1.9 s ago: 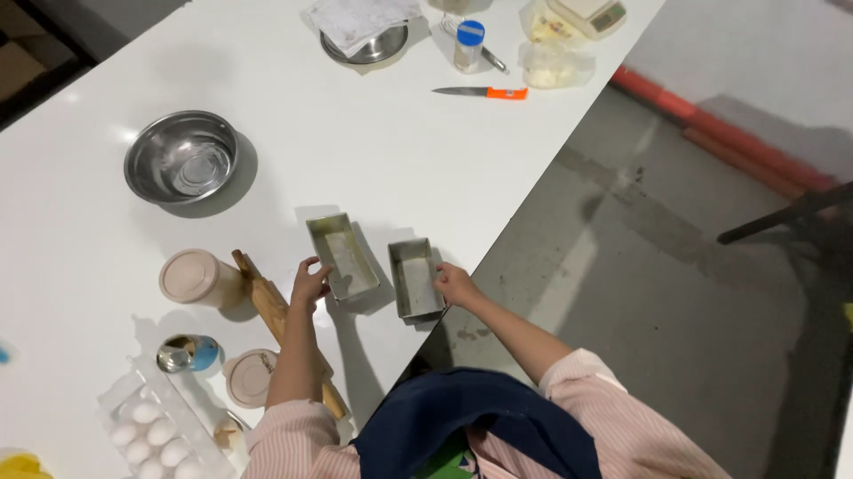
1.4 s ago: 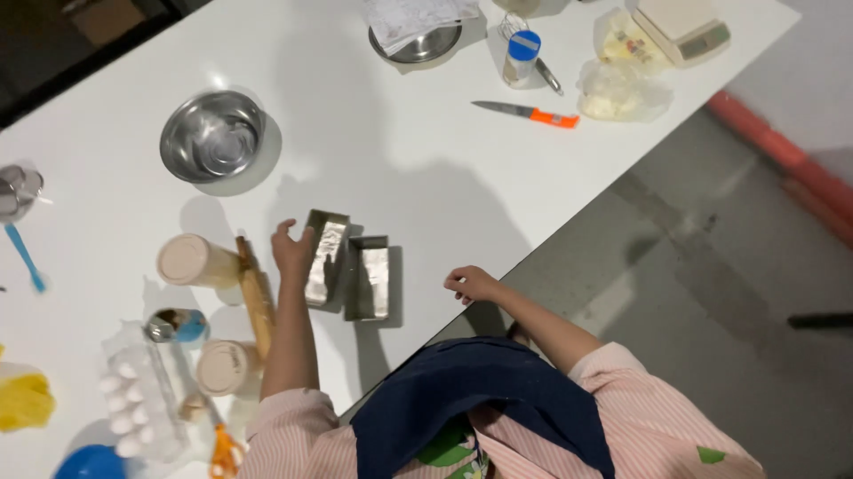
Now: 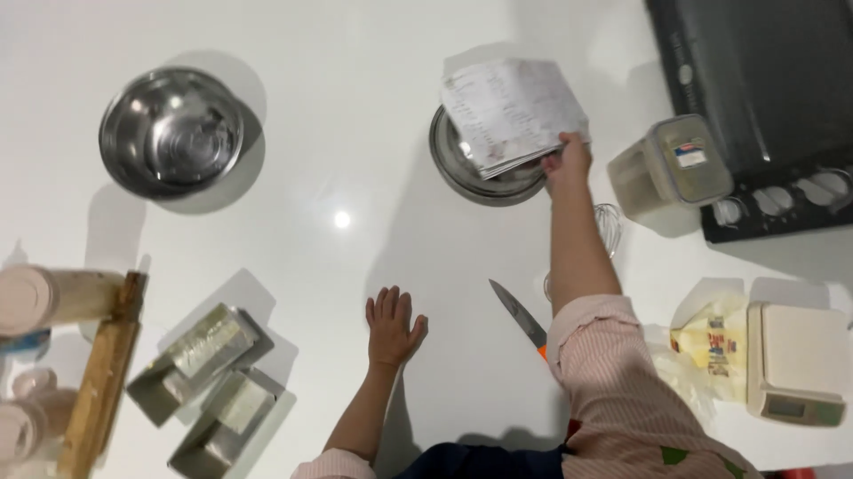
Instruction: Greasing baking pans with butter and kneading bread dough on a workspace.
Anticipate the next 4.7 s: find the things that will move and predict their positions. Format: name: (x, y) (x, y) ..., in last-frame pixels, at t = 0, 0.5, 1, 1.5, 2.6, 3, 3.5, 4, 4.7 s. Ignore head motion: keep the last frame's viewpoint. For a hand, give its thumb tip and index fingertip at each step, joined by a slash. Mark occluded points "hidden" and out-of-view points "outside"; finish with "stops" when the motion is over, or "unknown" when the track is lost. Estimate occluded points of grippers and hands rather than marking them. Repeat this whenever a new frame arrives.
stack of handwritten papers: (514, 113) (476, 57) (468, 53) (468, 53) hidden hidden hidden hidden hidden
steel mixing bowl: (488, 168) (488, 168) (493, 142) (503, 133) (363, 358) (411, 398) (392, 456) outside outside
lump of bread dough: hidden hidden hidden hidden (389, 312) (393, 335) (399, 367) (405, 401) (396, 430)
left hand: (422, 316)/(404, 295) (423, 313)/(407, 293) (445, 181)/(436, 169) (443, 176)/(446, 173) (374, 376)/(378, 374) (351, 423)/(359, 423) (375, 454)/(379, 401) (371, 443)/(407, 411) outside
right hand: (563, 133)/(564, 136) (511, 76)/(506, 75) (560, 130)/(558, 135) (573, 105)/(563, 108) (361, 401)/(365, 366) (439, 421)/(440, 399) (410, 421)/(415, 401) (460, 426)/(448, 410) (436, 454)/(427, 444)

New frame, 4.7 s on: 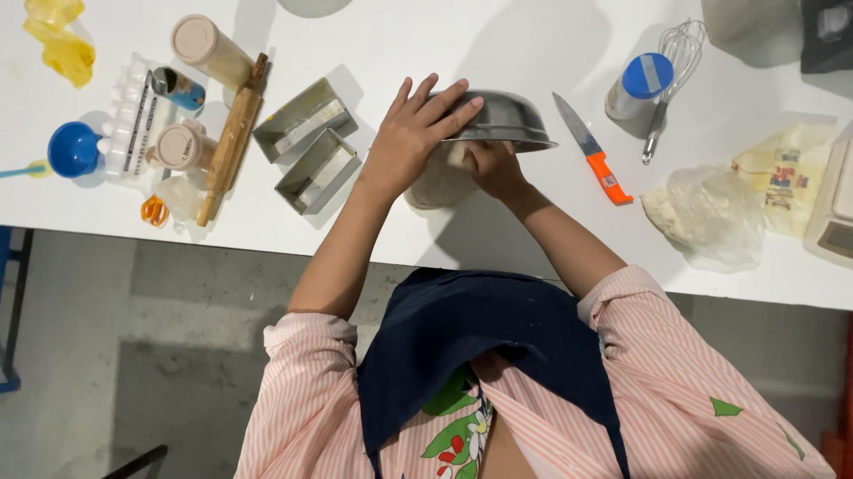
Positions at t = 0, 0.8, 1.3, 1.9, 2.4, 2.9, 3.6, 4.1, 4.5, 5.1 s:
steel mixing bowl: (493, 120) (443, 31) (407, 42) (383, 4) stops
lump of bread dough: (440, 180) (457, 183) (457, 183) (457, 183) (462, 178) (462, 169) (460, 169) (432, 169) (434, 170) (438, 186)
orange-handled knife: (592, 150) (592, 150) (589, 147) (610, 165) stops
left hand: (446, 128)/(481, 99) (353, 40)/(346, 10) (379, 63)/(381, 62) (375, 59)/(384, 60) (417, 164)/(407, 159) (445, 158)/(439, 152) (429, 175)/(424, 151) (368, 141)/(369, 133) (246, 117)/(238, 113) (281, 129)/(272, 112)
right hand: (470, 151)/(465, 137) (516, 162)/(503, 154) (599, 177)/(599, 162) (610, 191)/(622, 174) (514, 160)/(513, 161) (460, 168)/(470, 157) (482, 152)/(497, 149) (437, 131)/(440, 110) (382, 181)/(382, 151) (398, 160)/(406, 167)

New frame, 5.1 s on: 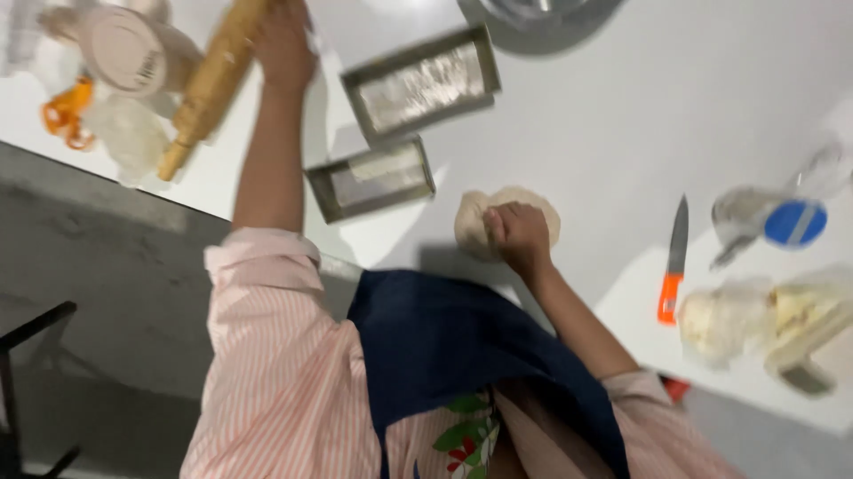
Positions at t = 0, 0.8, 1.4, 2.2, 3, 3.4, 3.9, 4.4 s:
lump of bread dough: (507, 224) (508, 209) (508, 209) (508, 209) (508, 209) (508, 209) (508, 209) (519, 208)
white plastic dough scraper: hidden (290, 4) (601, 170) outside outside outside (601, 156) (640, 252)
left hand: (301, 45)/(293, 11) outside (564, 147)/(564, 134) (588, 173)/(589, 134) (577, 162)/(562, 124) (578, 167)/(563, 126) (535, 155)/(538, 134) (523, 194)/(520, 184)
right hand: (490, 213)/(491, 216) (583, 149)/(578, 146) (607, 172)/(605, 152) (760, 10)/outside outside outside (611, 175)/(613, 151) (645, 260)/(655, 244)

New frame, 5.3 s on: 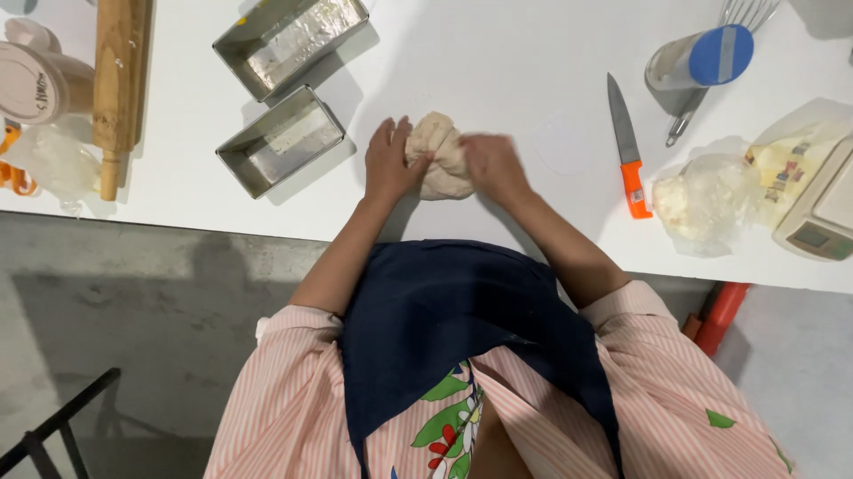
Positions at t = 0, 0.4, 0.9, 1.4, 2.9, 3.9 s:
lump of bread dough: (439, 156) (430, 149) (485, 180) (472, 165) (460, 172) (460, 172)
white plastic dough scraper: (560, 141) hidden hidden hidden (561, 160) (422, 71)
left hand: (431, 156)/(405, 120) (427, 147)/(417, 146) (481, 195)/(482, 180) (461, 218)/(452, 185) (403, 199)/(398, 179) (409, 231)/(409, 213)
right hand: (468, 150)/(463, 141) (431, 165)/(447, 128) (528, 193)/(506, 158) (471, 228)/(479, 185) (543, 165)/(578, 134) (445, 71)/(443, 65)

